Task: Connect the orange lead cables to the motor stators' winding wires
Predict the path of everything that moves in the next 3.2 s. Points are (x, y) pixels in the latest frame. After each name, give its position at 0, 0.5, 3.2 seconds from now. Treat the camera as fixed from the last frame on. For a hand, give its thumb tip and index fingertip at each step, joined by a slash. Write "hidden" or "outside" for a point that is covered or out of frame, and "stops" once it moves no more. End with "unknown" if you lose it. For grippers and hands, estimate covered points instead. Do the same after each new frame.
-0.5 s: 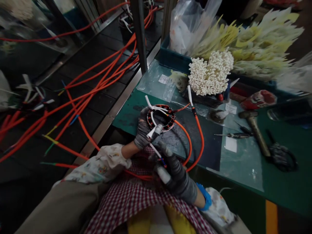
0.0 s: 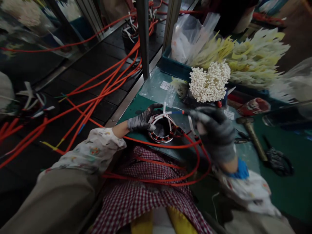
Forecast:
orange lead cables: (195, 162) (194, 156) (199, 153)
left hand: (157, 131)/(164, 111) (155, 122)/(150, 115) (207, 191)/(223, 187)
right hand: (194, 119)/(187, 113) (177, 114)/(173, 113) unknown

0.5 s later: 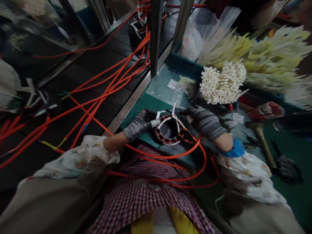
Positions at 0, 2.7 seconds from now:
orange lead cables: (200, 159) (207, 157)
left hand: (162, 123)/(157, 115) (214, 196)/(231, 194)

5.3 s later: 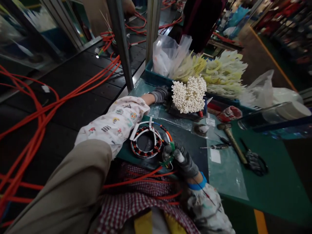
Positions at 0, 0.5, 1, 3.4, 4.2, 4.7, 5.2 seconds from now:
motor stator with white-sleeved wires: (147, 142) (147, 142) (147, 142) (151, 156) stops
orange lead cables: (149, 174) (149, 176) (148, 178) (147, 196) (144, 195) (145, 195) (149, 197)
green circuit board with wires: (169, 157) (171, 150) (175, 145) (154, 169) (154, 170) (152, 170) (150, 172)
right hand: (173, 150)/(165, 155) (177, 144)/(168, 150) (181, 141)/(171, 143) (152, 167)/(162, 143) (154, 171)/(160, 147) (151, 169)/(162, 145) (154, 169)/(159, 151)

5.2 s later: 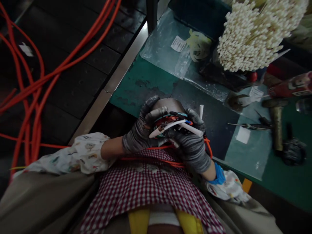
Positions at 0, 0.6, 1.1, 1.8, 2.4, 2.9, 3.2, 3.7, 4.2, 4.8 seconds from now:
motor stator with white-sleeved wires: (169, 118) (182, 120) (183, 118) (182, 117) (175, 116) (174, 118) stops
orange lead cables: (163, 155) (167, 156) (167, 153) (170, 153) (199, 154) (189, 155) (175, 153) (174, 152) (174, 154) (172, 155)
green circuit board with wires: (167, 135) hidden hidden (177, 135) (182, 130) (176, 131) (173, 129) stops
thin black-handled pick tool: (250, 126) (250, 126) (250, 126) (250, 126) (257, 138) (263, 151) (197, 137) (195, 138) (194, 141) (195, 141)
left hand: (170, 142)/(165, 110) (179, 134)/(189, 107) (182, 132)/(194, 106) (182, 135)/(192, 105) (168, 130)/(179, 100) (171, 139)/(174, 104) (171, 140)/(172, 105) (171, 139)/(172, 105) (169, 143)/(169, 107) (169, 136)/(169, 108)
right hand: (169, 133)/(179, 116) (180, 134)/(177, 131) (181, 133)/(179, 129) (178, 133)/(181, 126) (227, 131)/(224, 124) (247, 153)/(244, 138) (189, 151)/(181, 135) (190, 153)/(175, 138) (183, 150)/(172, 140) (190, 149)/(176, 148)

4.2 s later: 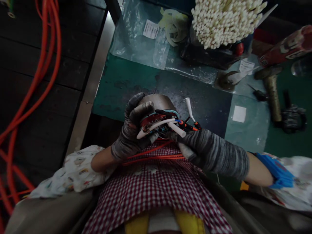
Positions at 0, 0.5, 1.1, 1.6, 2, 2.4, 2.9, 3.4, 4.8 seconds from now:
motor stator with white-sleeved wires: (158, 118) (158, 118) (163, 115) (162, 99) (158, 96) (158, 95) (157, 94) (155, 93) (159, 96)
orange lead cables: (166, 155) (165, 155) (180, 151) (168, 148) (161, 141) (161, 141) (162, 142) (161, 139) (163, 136)
green circuit board with wires: (162, 129) (162, 130) (164, 128) (161, 116) (159, 110) (162, 109) (162, 107) (157, 109) (163, 107)
thin black-handled pick tool: (186, 135) (186, 135) (253, 106) (263, 105) stops
thin white tie: hidden hidden hidden hidden (165, 115) (162, 114) (164, 110) (161, 108) (171, 115)
left hand: (161, 142)/(151, 106) (160, 136)/(151, 107) (163, 129)/(161, 97) unknown
right hand: (178, 146)/(164, 138) (184, 143)/(170, 145) (255, 114)/(249, 103) (168, 118)/(173, 88) (173, 114)/(177, 93) (169, 110)/(167, 113) (165, 108)/(174, 118) (161, 111)/(163, 111) (198, 114)/(206, 124)

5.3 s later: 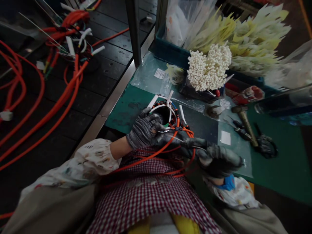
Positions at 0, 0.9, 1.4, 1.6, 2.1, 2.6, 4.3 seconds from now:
motor stator with white-sleeved wires: (164, 116) (162, 114) (162, 116) (163, 116) (163, 115) (164, 116) (154, 117)
orange lead cables: (165, 150) (165, 152) (168, 152) (168, 152) (167, 152) (165, 155) (175, 144)
green circuit board with wires: (166, 125) (166, 126) (166, 127) (166, 127) (165, 127) (165, 127) (156, 126)
thin white tie: (171, 125) (165, 114) (167, 114) (170, 128) (168, 131) (166, 127) (172, 123)
left hand: (163, 133)/(163, 129) (163, 129)/(163, 129) (162, 132)/(163, 130) (163, 131)/(163, 129) (163, 130)/(163, 129) (164, 131)/(162, 130) (146, 127)/(145, 124)

